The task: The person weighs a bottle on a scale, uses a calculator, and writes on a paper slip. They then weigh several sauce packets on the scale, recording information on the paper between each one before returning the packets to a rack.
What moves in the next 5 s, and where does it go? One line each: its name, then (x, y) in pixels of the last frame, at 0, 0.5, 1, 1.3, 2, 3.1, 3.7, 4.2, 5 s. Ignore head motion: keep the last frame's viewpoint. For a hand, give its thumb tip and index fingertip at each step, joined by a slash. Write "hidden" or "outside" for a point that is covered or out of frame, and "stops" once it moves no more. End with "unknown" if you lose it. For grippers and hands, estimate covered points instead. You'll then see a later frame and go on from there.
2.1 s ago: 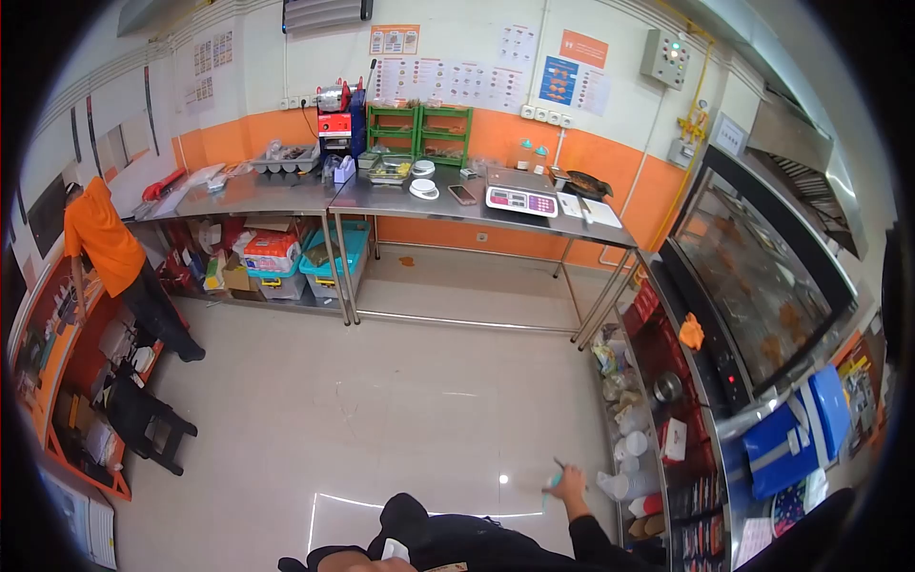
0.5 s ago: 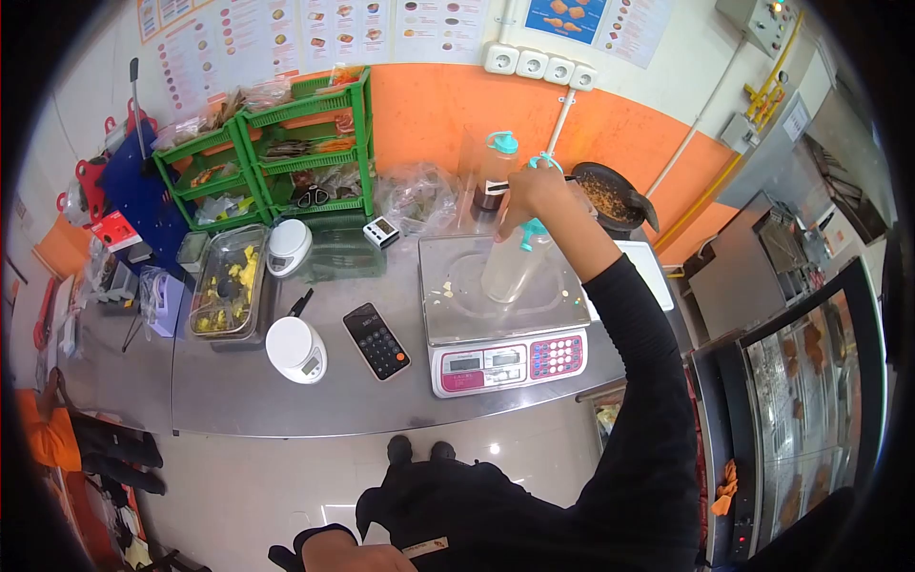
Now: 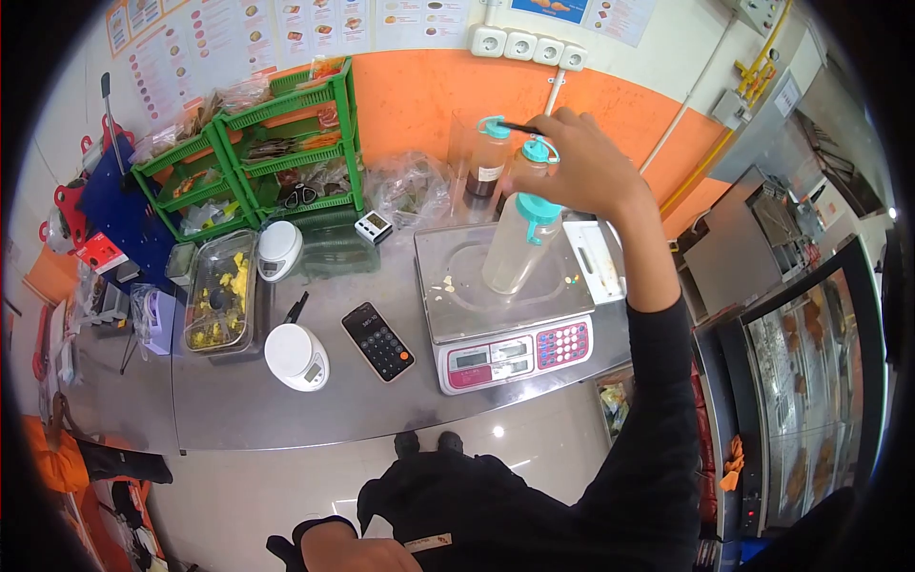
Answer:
clear squeeze bottle with teal cap: (519, 245) (519, 245) (519, 245) (519, 245) (519, 245) (519, 245) (519, 245) (519, 245) (467, 198)
white paper slip: (379, 528) (364, 533) (337, 506) (302, 446) (287, 437) (287, 437) (286, 436) (289, 435) (296, 435)
thin black pen: (522, 127) (614, 116) (508, 302) hidden hidden hidden (392, 357) (571, 239) (502, 198)
left hand: outside outside outside (290, 402)/(302, 394) (281, 412)/(290, 394) (284, 413)/(293, 393) (286, 415)/(294, 393) (288, 416)/(298, 393) (293, 423)/(297, 396)
right hand: (514, 184)/(536, 128) (583, 153)/(613, 119) (468, 329)/(475, 277) (404, 368)/(401, 346) (408, 368)/(397, 340) (393, 363)/(376, 348) (387, 364)/(397, 331) (496, 236)/(603, 240) (435, 220)/(501, 185)

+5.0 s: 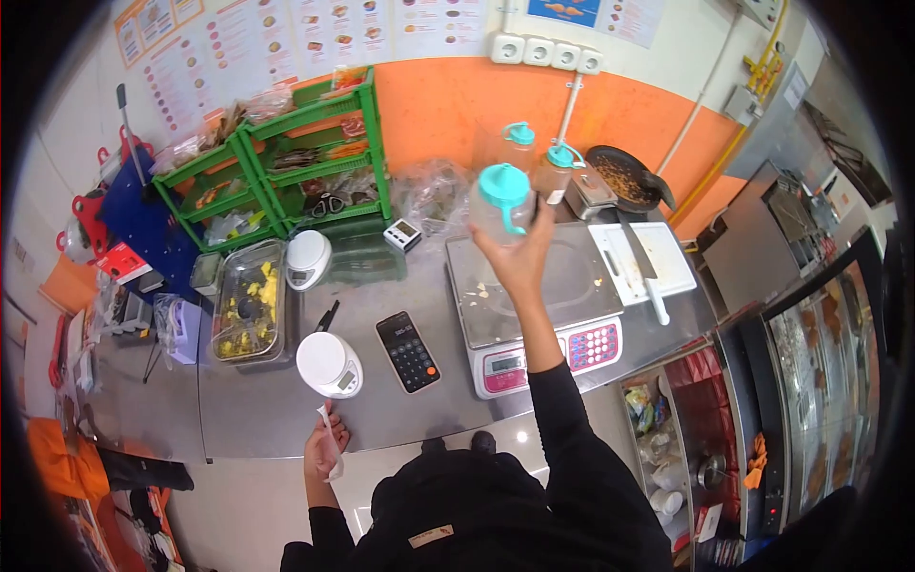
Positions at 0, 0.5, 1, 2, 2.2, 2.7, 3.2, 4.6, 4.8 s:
clear squeeze bottle with teal cap: (502, 204) (388, 244) stops
white paper slip: (330, 442) (369, 424) (396, 428) (368, 406) (366, 404) (368, 404) (368, 404) (377, 408) (378, 407)
thin black pen: (538, 204) (410, 223) (421, 313) (423, 405) (417, 406) (415, 410) (416, 409) (605, 238) (600, 181)
left hand: (327, 430)/(330, 403) (357, 425)/(331, 411) (381, 426)/(380, 408) (373, 425)/(366, 410) (373, 426)/(375, 415) stops
right hand: (473, 227)/(535, 192) (369, 253)/(407, 217) (385, 316)/(388, 306) (385, 404)/(398, 410) (390, 398)/(403, 407) (387, 402)/(399, 410) (389, 402)/(400, 408) (556, 237)/(617, 231) (546, 192)/(593, 177)

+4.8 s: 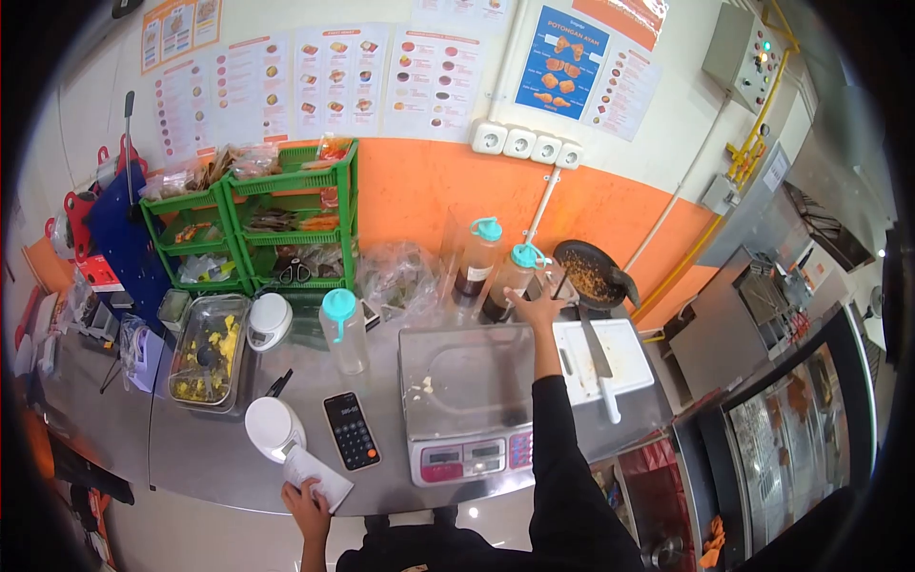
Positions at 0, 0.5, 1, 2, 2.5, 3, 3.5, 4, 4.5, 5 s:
brown sauce bottle with looped teal cap: (510, 283) (514, 272) (513, 307) (493, 342) stops
white paper slip: (317, 478) (314, 475) (314, 476) (324, 481) (306, 469) stops
thin black pen: (560, 283) (549, 250) (563, 260) (542, 479) (354, 480) (341, 489) stops
left hand: (317, 496)/(314, 483) (316, 494)/(314, 484) (324, 500)/(315, 485) (338, 505)/(300, 472) (332, 505)/(309, 486) stops
right hand: (504, 292)/(554, 278) (504, 265)/(535, 249) (496, 294)/(535, 250) (490, 460)/(476, 429) (317, 482)/(330, 489) stops

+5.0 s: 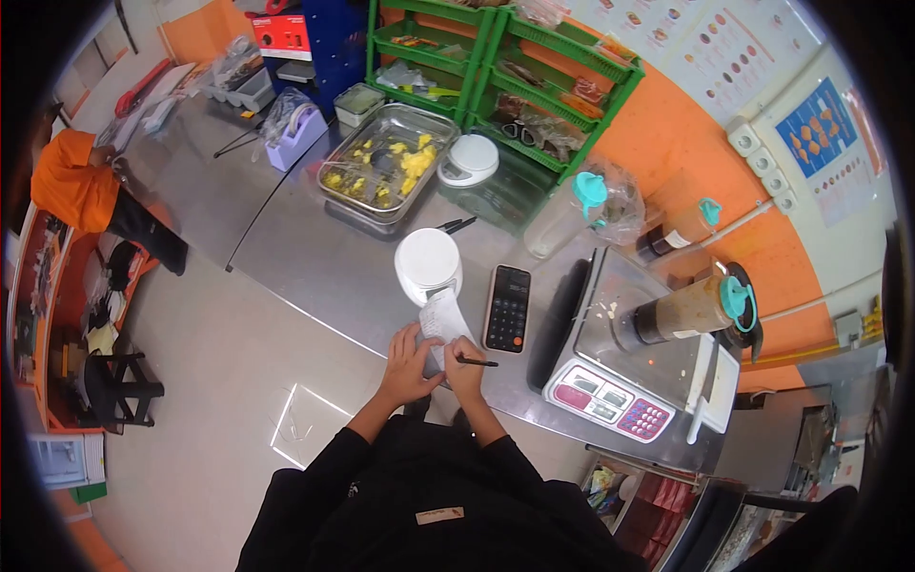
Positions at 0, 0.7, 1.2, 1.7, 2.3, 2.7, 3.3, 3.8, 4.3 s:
white paper slip: (445, 320) (444, 323) (444, 321) (442, 322) (442, 323) (442, 324) (450, 336) stops
thin black pen: (476, 362) (474, 363) (477, 357) (482, 358) (482, 358) (484, 357) (514, 369) (525, 332) (537, 345)
right hand: (449, 342)/(459, 356) (453, 343)/(462, 355) (453, 342)/(463, 354) (457, 340)/(466, 353) (459, 339)/(467, 351) (460, 338)/(467, 351) (484, 349)/(487, 366) (503, 332)/(507, 304) (517, 336)/(522, 313)

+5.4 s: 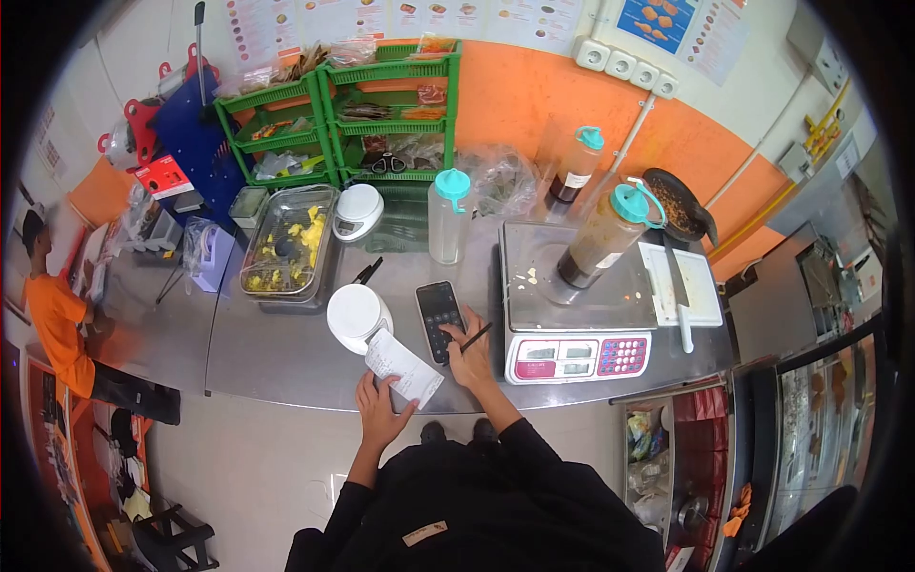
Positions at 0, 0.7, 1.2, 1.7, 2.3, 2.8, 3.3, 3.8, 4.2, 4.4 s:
thin black pen: (475, 337) (487, 345) (474, 347) (451, 378) (443, 374) (441, 375) (442, 375) (446, 371) (652, 291) hidden
right hand: (454, 345)/(446, 329) (466, 347)/(459, 328) (458, 353)/(446, 334) (415, 370)/(417, 371) (413, 364)/(426, 371) (412, 367)/(424, 372) (417, 368)/(426, 372) (412, 365)/(426, 374) (610, 273)/(670, 284) (592, 241)/(671, 239)

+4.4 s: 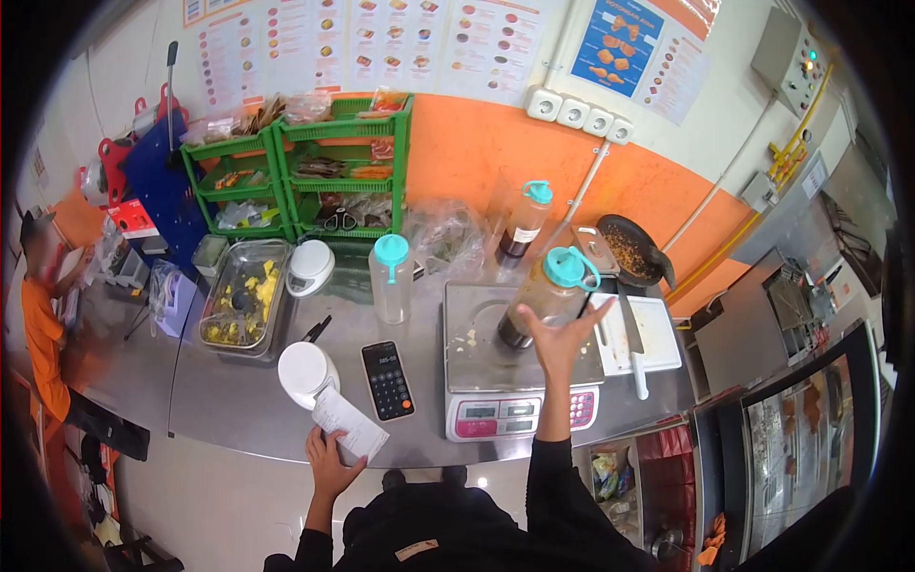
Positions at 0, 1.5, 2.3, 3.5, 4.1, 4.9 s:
dark red sauce bottle with teal cap: (525, 220) (526, 214) (574, 273) (542, 305) stops
thin black pen: hidden (554, 197) (625, 242) (595, 287) (446, 481) (413, 480)
right hand: (524, 307)/(610, 298) (516, 204)/(546, 204) (581, 266)/(610, 239) (543, 304)/(603, 276) (436, 482)/(427, 481) (417, 478)/(410, 475)

